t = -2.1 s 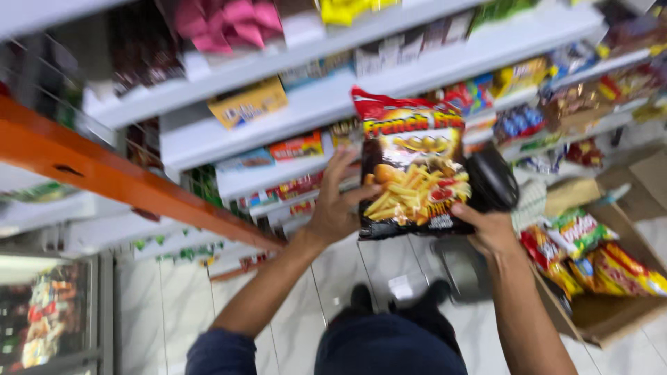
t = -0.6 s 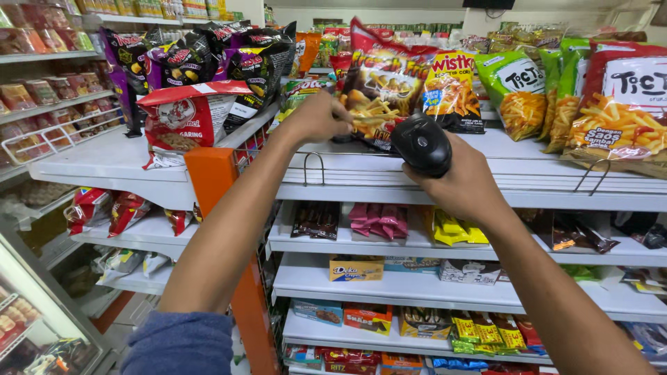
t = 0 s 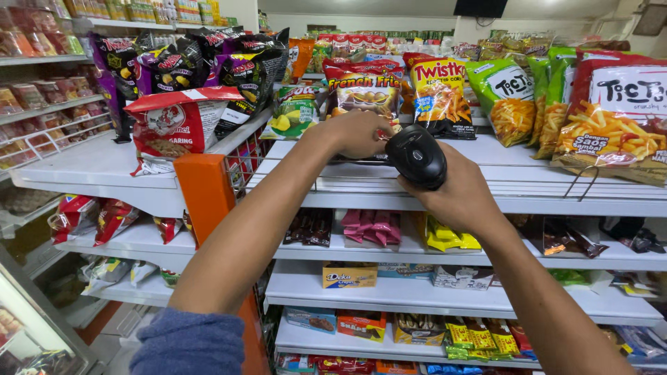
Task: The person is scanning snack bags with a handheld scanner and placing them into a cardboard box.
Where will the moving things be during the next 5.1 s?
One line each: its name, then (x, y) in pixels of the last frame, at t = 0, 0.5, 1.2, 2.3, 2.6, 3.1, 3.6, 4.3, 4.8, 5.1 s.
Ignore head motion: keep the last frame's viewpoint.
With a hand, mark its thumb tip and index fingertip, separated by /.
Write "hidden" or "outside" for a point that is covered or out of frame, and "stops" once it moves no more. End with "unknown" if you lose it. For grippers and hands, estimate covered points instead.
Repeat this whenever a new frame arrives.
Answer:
black handheld barcode scanner: (416, 157) (423, 155) outside outside outside outside outside outside outside outside
left hand: (386, 149)/(391, 140) (392, 140)/(399, 130) outside outside outside outside outside outside outside outside
right hand: (400, 182)/(409, 151) (407, 180)/(421, 148) outside outside outside outside outside outside outside outside

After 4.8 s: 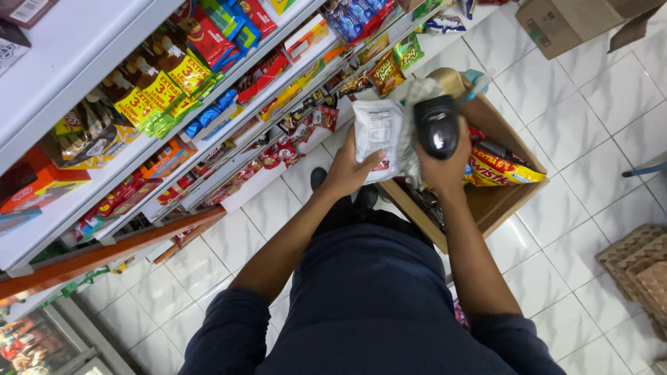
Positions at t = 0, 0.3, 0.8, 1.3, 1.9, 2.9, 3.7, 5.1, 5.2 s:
black handheld barcode scanner: (437, 127) (394, 157) (478, 150) (425, 154) (426, 148) (398, 158) (247, 116) hidden hidden
green and white Japota chip bag: (379, 138) (372, 114) (395, 145) (368, 129) (348, 130) (351, 101) (132, 125) hidden hidden
white and green checked cloth: (414, 125) (408, 107) (444, 150) (385, 188) (387, 168) (361, 162) stops
left hand: (379, 155)/(366, 120) (374, 138)/(359, 104) (365, 134)/(378, 128) (341, 127)/(362, 128) (328, 134)/(330, 129) (360, 132)/(341, 111) (127, 178)/(107, 125) unknown
right hand: (413, 143)/(433, 120) (392, 167)/(409, 130) (446, 167)/(446, 149) (399, 174)/(411, 154) (406, 158)/(411, 154) (376, 173)/(390, 156) (205, 152)/(219, 91) unknown

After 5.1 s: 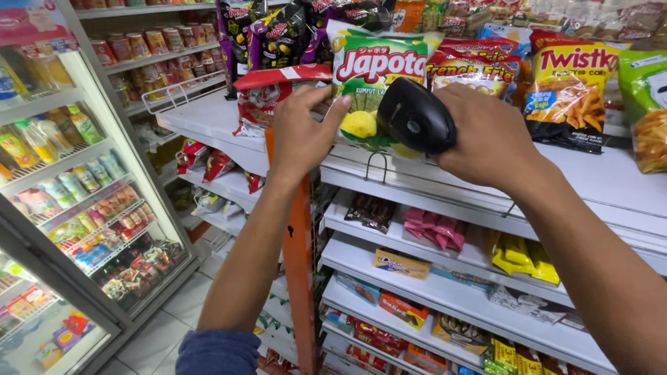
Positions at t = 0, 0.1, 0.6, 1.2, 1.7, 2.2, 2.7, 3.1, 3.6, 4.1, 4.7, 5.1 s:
black handheld barcode scanner: (416, 117) (421, 112) (455, 116) (449, 139) (451, 138) (455, 146) (460, 147) (540, 193) outside outside outside outside
green and white Japota chip bag: (377, 85) (376, 89) (383, 81) (392, 81) (410, 97) (389, 87) (401, 106) (401, 106) hidden hidden hidden hidden
left hand: (349, 99)/(338, 94) (350, 91)/(339, 90) (343, 66)/(335, 56) (359, 96)/(348, 90) (397, 113)/(385, 91) (404, 138)/(408, 104) (428, 141)/(426, 136) (498, 193)/(508, 164) outside outside outside outside
right hand: (437, 149)/(432, 115) (435, 146)/(434, 113) (464, 149)/(467, 124) (467, 168)/(466, 147) (473, 169)/(471, 144) (474, 176)/(469, 148) (483, 175)/(474, 148) (560, 216)/(554, 174) outside outside outside outside

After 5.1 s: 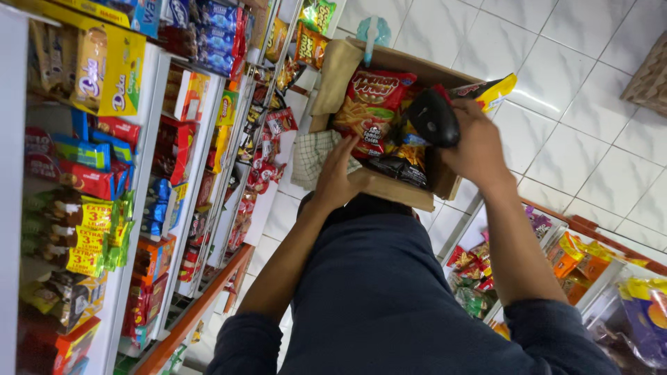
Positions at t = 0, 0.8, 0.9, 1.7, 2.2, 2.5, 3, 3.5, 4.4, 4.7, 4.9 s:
black handheld barcode scanner: (432, 118) (352, 114) (339, 131) (315, 186) (274, 267) (270, 219) (294, 247) (280, 282) (305, 268) (274, 312) (281, 288)
yellow Twistko snack bag with black back: (482, 96) (294, 184) (284, 192) (281, 178) (222, 238) (247, 254) (234, 275) (224, 251) (258, 240) (249, 247) (254, 259)
white and green checked cloth: (315, 157) (340, 149) (321, 147) (311, 157) (262, 242) (267, 207) (281, 274) (279, 268) (276, 259) (250, 301) (247, 284)
left hand: (373, 178)/(356, 137) (310, 209)/(287, 194) (302, 213)/(282, 201) (316, 210)/(296, 194) (261, 257)/(239, 237) (278, 263)/(256, 244) (258, 281)/(238, 258) (250, 262)/(231, 240) (259, 252)/(262, 232) (269, 266)/(268, 247) (275, 274)/(276, 258)
right hand: (444, 145)/(442, 113) (341, 136)/(348, 126) (334, 154)/(341, 138) (319, 204)/(316, 173) (287, 272)/(275, 253) (267, 243)/(271, 223) (286, 262)/(292, 247) (291, 294)/(285, 279) (299, 287)/(302, 259) (281, 314)/(266, 300) (285, 300)/(270, 275)

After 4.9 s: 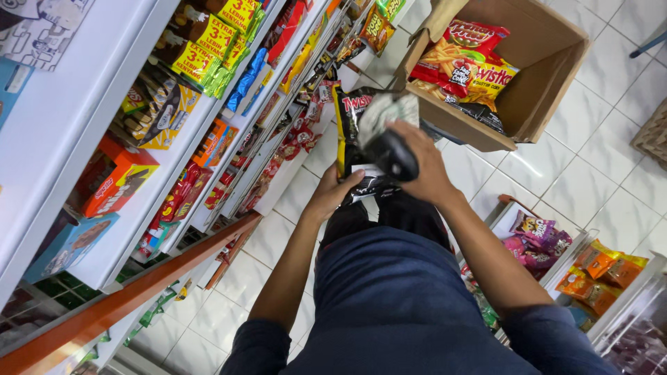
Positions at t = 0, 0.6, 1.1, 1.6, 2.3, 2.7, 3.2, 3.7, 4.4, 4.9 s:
black handheld barcode scanner: (393, 155) (385, 166) (426, 134) (533, 114) (439, 162) (410, 172) (440, 117) outside hidden hidden
yellow Twistko snack bag with black back: (357, 135) (342, 120) (355, 125) (354, 122) (374, 116) (363, 114) (413, 78) (378, 26) hidden hidden
white and green checked cloth: (387, 115) (374, 143) (402, 145) (490, 71) (456, 111) stops
left hand: (360, 172)/(359, 161) (340, 147)/(352, 143) (345, 146)/(355, 142) (338, 144)/(351, 141) (371, 140)/(372, 129) (372, 143)/(370, 129) (418, 139)/(379, 94) (358, 137)/(311, 95) unknown
right hand: (389, 175)/(390, 133) (387, 184)/(384, 160) (423, 153)/(433, 140) (498, 109)/(514, 105) (423, 175)/(425, 178) (398, 188)/(402, 189) (412, 139)/(425, 119) (426, 44)/outside unknown

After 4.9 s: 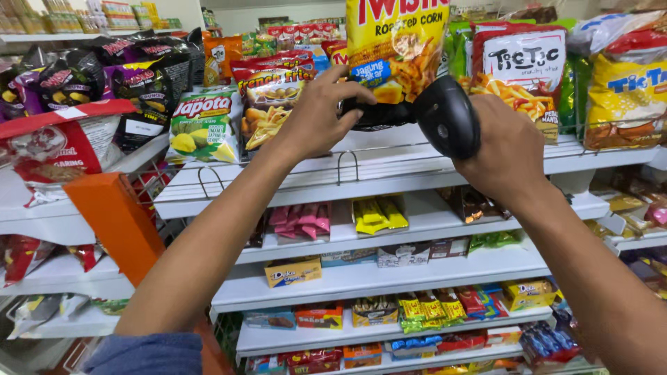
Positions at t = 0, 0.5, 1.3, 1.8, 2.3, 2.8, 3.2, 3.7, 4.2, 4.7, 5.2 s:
black handheld barcode scanner: (447, 117) (406, 96) (385, 121) (383, 121) (382, 126) (400, 130) (499, 245) outside outside outside outside
yellow Twistko snack bag with black back: (396, 52) (374, 54) (363, 56) (359, 64) (368, 69) (368, 100) (368, 100) hidden hidden hidden hidden
left hand: (360, 118)/(368, 101) (344, 111)/(355, 97) (333, 114)/(349, 102) (335, 100)/(332, 97) (354, 128)/(366, 115) (371, 154)/(370, 141) (447, 257)/(450, 237) outside outside outside outside
right hand: (455, 137)/(460, 113) (423, 116)/(420, 102) (392, 138)/(396, 119) (391, 141)/(394, 123) (390, 145)/(392, 128) (420, 146)/(412, 130) (487, 263)/(494, 242) outside outside outside outside

